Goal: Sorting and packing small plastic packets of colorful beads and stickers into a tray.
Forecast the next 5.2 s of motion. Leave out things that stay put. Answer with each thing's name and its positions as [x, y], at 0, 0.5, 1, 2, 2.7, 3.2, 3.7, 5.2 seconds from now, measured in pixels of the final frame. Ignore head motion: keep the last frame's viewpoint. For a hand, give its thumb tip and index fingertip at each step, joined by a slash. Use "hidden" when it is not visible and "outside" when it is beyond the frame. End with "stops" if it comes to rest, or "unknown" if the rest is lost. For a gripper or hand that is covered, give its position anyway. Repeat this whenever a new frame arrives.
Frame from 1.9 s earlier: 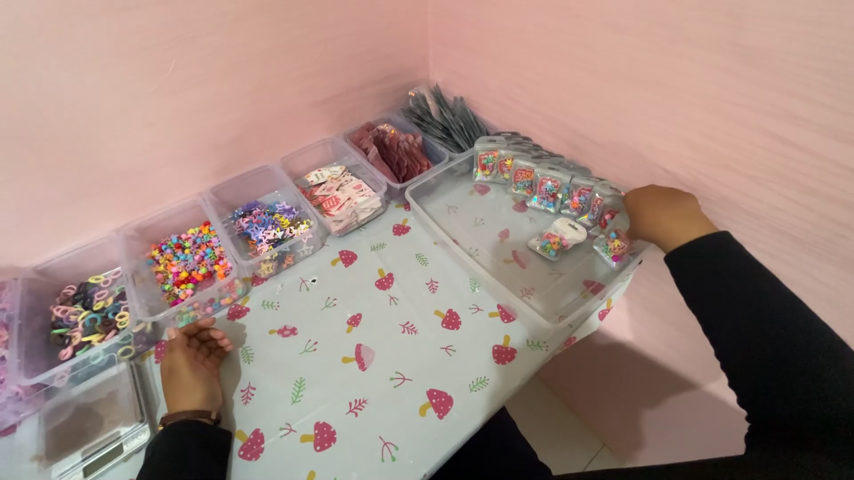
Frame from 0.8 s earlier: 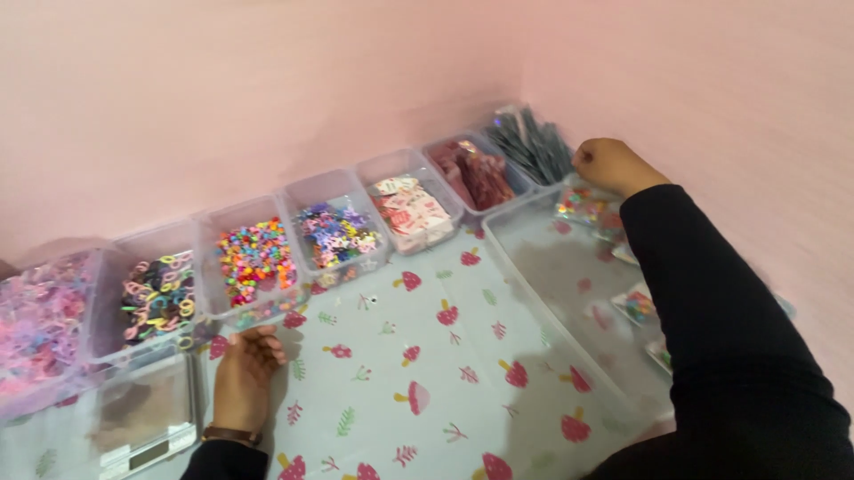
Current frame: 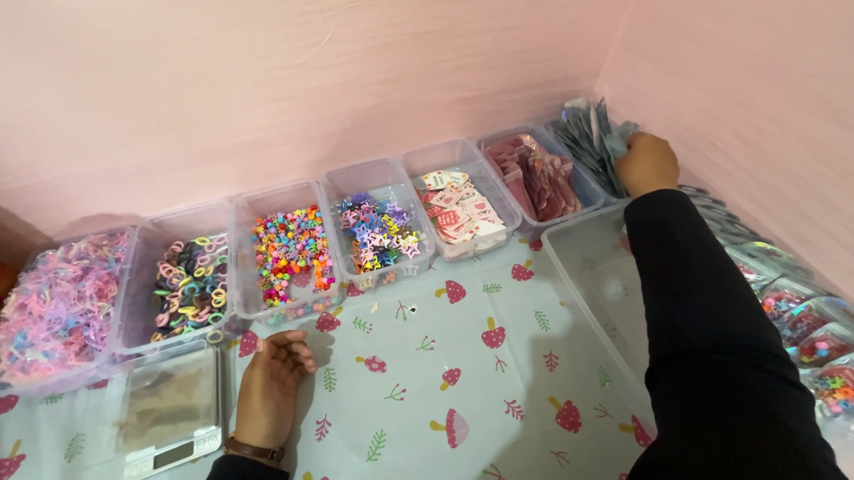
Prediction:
holographic zip pouch: [622, 139] [599, 110] [367, 287] [316, 390] [321, 391] [308, 366] [306, 365] [317, 373]
red and white sticker: hidden hidden hidden hidden hidden hidden [436, 184] [315, 316]
left hand: [258, 339]/[303, 337] [271, 339]/[307, 336] [272, 345]/[300, 335] [308, 371]/[347, 352] [311, 360]/[341, 355] [271, 341]/[330, 330] [268, 344]/[325, 327] [293, 353]/[339, 343]
right hand: [633, 166]/[629, 163] [638, 101]/[631, 108] [394, 261]/[392, 256] [327, 363]/[307, 361] [331, 358]/[316, 358] [460, 192]/[454, 188] [441, 187]/[433, 185] [333, 315]/[309, 296]

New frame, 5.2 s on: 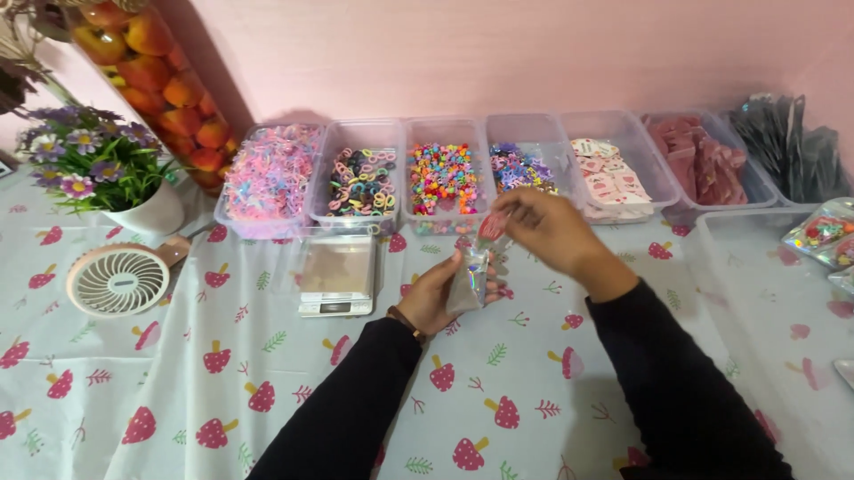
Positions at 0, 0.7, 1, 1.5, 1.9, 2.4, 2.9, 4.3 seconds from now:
holographic zip pouch: [470, 277] [469, 283] [470, 283] [429, 260] [414, 256] [416, 257] [418, 257] [429, 259]
red and white sticker: [494, 224] [471, 274] [469, 284] [432, 264] [417, 259] [419, 259] [420, 260] [429, 261]
left hand: [459, 253]/[491, 259] [461, 251]/[491, 267] [456, 250]/[490, 266] [395, 239]/[440, 229] [380, 241]/[420, 226] [381, 241]/[419, 227] [382, 241]/[421, 227] [400, 237]/[438, 228]
right hand: [509, 227]/[494, 205] [487, 262]/[475, 264] [487, 266]/[476, 263] [457, 171]/[456, 190] [400, 189]/[421, 208] [405, 219]/[449, 228] [399, 203]/[416, 238] [437, 179]/[434, 174]

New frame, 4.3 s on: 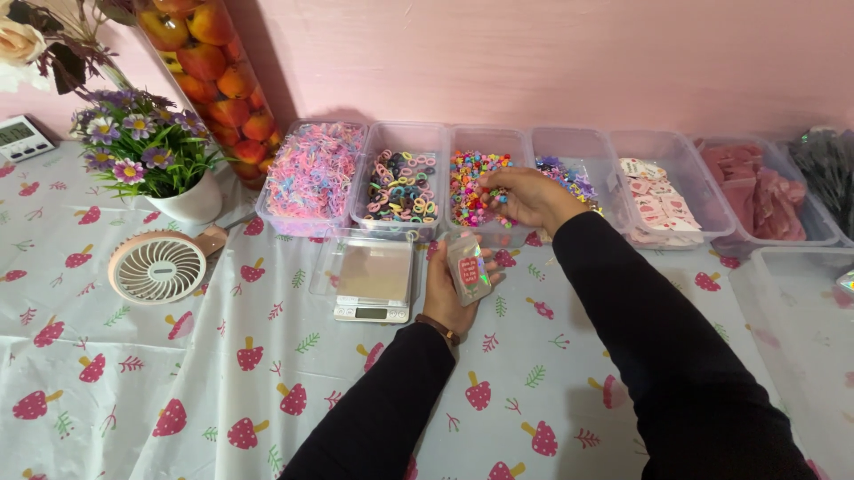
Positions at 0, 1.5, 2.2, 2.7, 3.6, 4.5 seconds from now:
holographic zip pouch: [468, 268] [505, 272] [501, 270] [499, 270] [500, 268] [489, 266]
red and white sticker: [468, 269] [503, 281] [497, 280] [496, 281] [496, 278] [483, 270]
handful of colorful beads: [492, 200] [544, 261] [536, 257] [543, 245] [542, 254] [549, 227]
left hand: [442, 243]/[479, 237] [495, 255]/[518, 257] [492, 252]/[517, 251] [492, 257]/[513, 255] [496, 255]/[515, 247] [462, 240]/[510, 240]
right hand: [482, 186]/[478, 181] [521, 240]/[515, 244] [519, 232]/[513, 235] [531, 223]/[524, 221] [520, 233]/[516, 232] [555, 228]/[533, 205]

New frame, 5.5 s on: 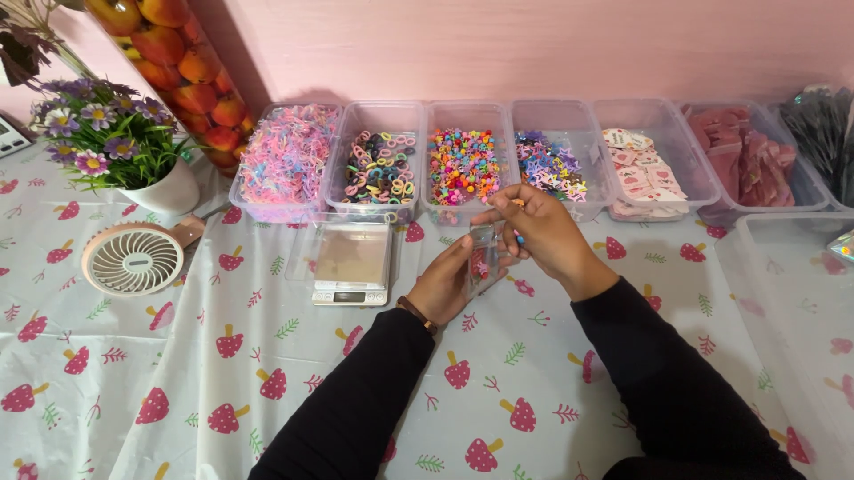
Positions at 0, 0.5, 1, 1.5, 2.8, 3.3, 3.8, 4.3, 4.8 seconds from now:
holographic zip pouch: [483, 259] [484, 257] [466, 252] [470, 253] [473, 251] [478, 254] [476, 255] [460, 250] [467, 253]
red and white sticker: [479, 264] [480, 264] [462, 255] [466, 257] [469, 255] [474, 258] [465, 254] [457, 251] [464, 256]
handful of colorful beads: [518, 237] [512, 241] [521, 211] [524, 221] [528, 213] [526, 218] [515, 243] [528, 206] [524, 216]
left hand: [472, 234]/[504, 230] [476, 236]/[503, 233] [436, 222]/[488, 223] [454, 233]/[483, 219] [449, 227]/[491, 225] [457, 233]/[497, 228] [472, 240]/[490, 225] [430, 224]/[482, 224] [440, 228]/[490, 230]
right hand: [497, 197]/[491, 201] [490, 199]/[481, 206] [516, 189]/[508, 185] [506, 199]/[505, 196] [522, 185]/[516, 192] [514, 201]/[506, 194] [492, 222]/[480, 217] [526, 193]/[516, 183] [515, 196]/[509, 191]

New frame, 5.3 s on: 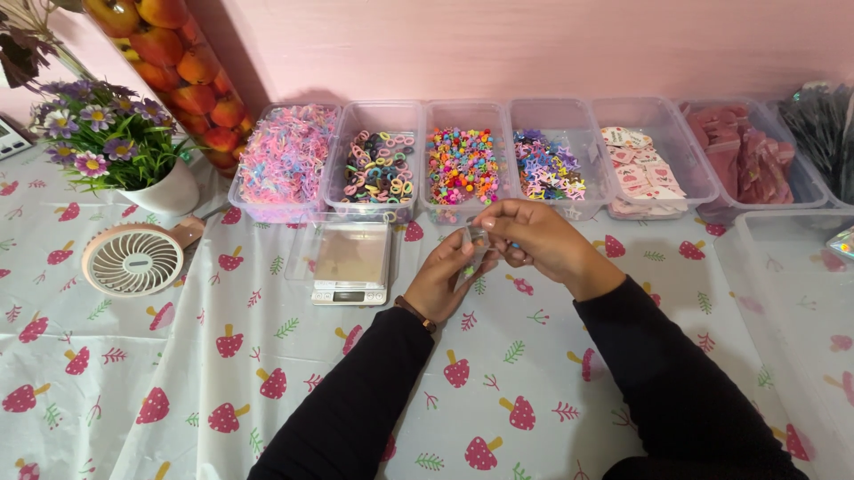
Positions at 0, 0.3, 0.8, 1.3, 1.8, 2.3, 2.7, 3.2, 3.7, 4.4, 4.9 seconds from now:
handful of colorful beads: [514, 245] [515, 220] [528, 204] [513, 231] hidden hidden hidden hidden hidden [523, 217] [529, 212]
left hand: [472, 242]/[490, 230] [437, 225]/[483, 225] [447, 228]/[482, 224] [459, 231]/[491, 236] [473, 241]/[495, 231] [468, 238]/[494, 238] [477, 248]/[495, 242] [479, 246]/[497, 247] [472, 240]/[495, 242] [438, 226]/[492, 228] [433, 224]/[489, 223]
right hand: [486, 224]/[482, 221] [512, 207]/[499, 190] [525, 182]/[519, 186] [496, 208]/[498, 212] [482, 209]/[480, 225] [478, 223]/[489, 253] [488, 247]/[510, 276] [484, 240]/[508, 268] [490, 235]/[498, 262] [522, 205]/[511, 194] [522, 195]/[509, 191]

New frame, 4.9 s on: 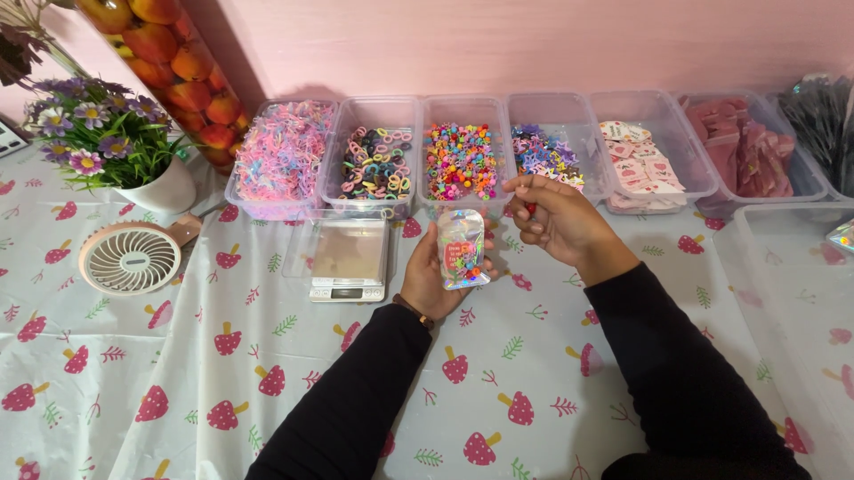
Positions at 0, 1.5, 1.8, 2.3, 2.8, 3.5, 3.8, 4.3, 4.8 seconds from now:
holographic zip pouch: [462, 249] [481, 254] [481, 254] [469, 251] [482, 251] [469, 248] [469, 248] [477, 252] [488, 250]
red and white sticker: [458, 253] hidden hidden [468, 256] [467, 254] [465, 252] [466, 252] [470, 257] [487, 256]
handful of colorful beads: [527, 208] hidden hidden [468, 261] [467, 261] [466, 261] [466, 261] [473, 267] [488, 264]
left hand: [431, 221]/[487, 219] [474, 243]/[493, 218] [476, 240]/[496, 213] [455, 233]/[487, 222] [480, 247]/[495, 222] [450, 226]/[486, 225] [446, 225]/[487, 230] [451, 226]/[494, 240] [480, 237]/[475, 232]
right hand: [520, 190]/[507, 186] [485, 221]/[482, 220] [482, 229]/[478, 225] [528, 182]/[515, 177] [504, 207]/[503, 202] [516, 204]/[508, 183] [493, 170]/[494, 164] [485, 249]/[480, 237] [492, 243]/[487, 228]

